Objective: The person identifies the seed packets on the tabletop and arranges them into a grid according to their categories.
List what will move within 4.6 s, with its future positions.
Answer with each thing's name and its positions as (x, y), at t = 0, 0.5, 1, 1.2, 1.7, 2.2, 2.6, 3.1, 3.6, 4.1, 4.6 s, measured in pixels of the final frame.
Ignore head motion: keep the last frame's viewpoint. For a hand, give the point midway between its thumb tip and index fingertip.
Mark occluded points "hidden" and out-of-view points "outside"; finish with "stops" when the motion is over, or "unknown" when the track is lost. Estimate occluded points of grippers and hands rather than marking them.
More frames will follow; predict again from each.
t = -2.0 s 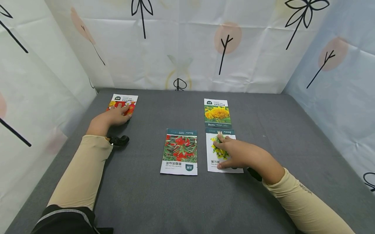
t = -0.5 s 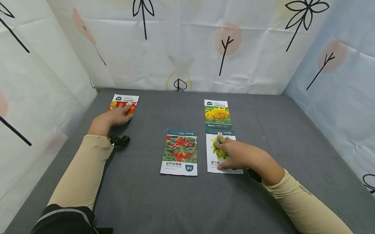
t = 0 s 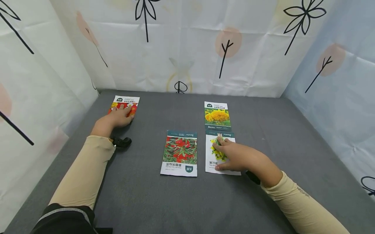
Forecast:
seed packet with red, orange and yellow flowers: (123, 109) (123, 110) (124, 109) (124, 109) (127, 110) (128, 110) (129, 110) (129, 110) (130, 110) (132, 110) (135, 111)

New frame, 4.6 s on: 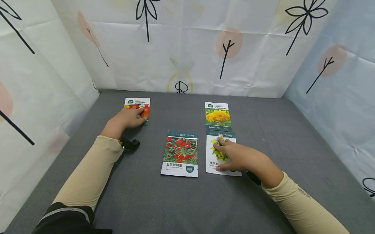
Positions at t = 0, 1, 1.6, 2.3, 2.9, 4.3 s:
seed packet with red, orange and yellow flowers: (136, 111) (143, 113) (146, 113) (149, 113) (151, 113) (154, 114)
left hand: (143, 113) (149, 114) (150, 117) (154, 117) (155, 117) (158, 118)

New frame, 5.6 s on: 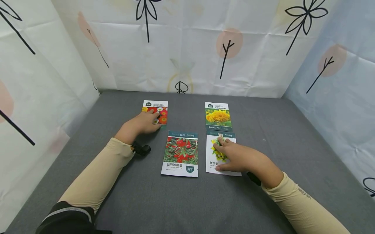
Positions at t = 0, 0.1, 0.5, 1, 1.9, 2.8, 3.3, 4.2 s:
seed packet with red, orange and yellow flowers: (154, 114) (154, 114) (155, 114) (157, 114) (162, 114) (174, 113) (180, 113) (186, 114)

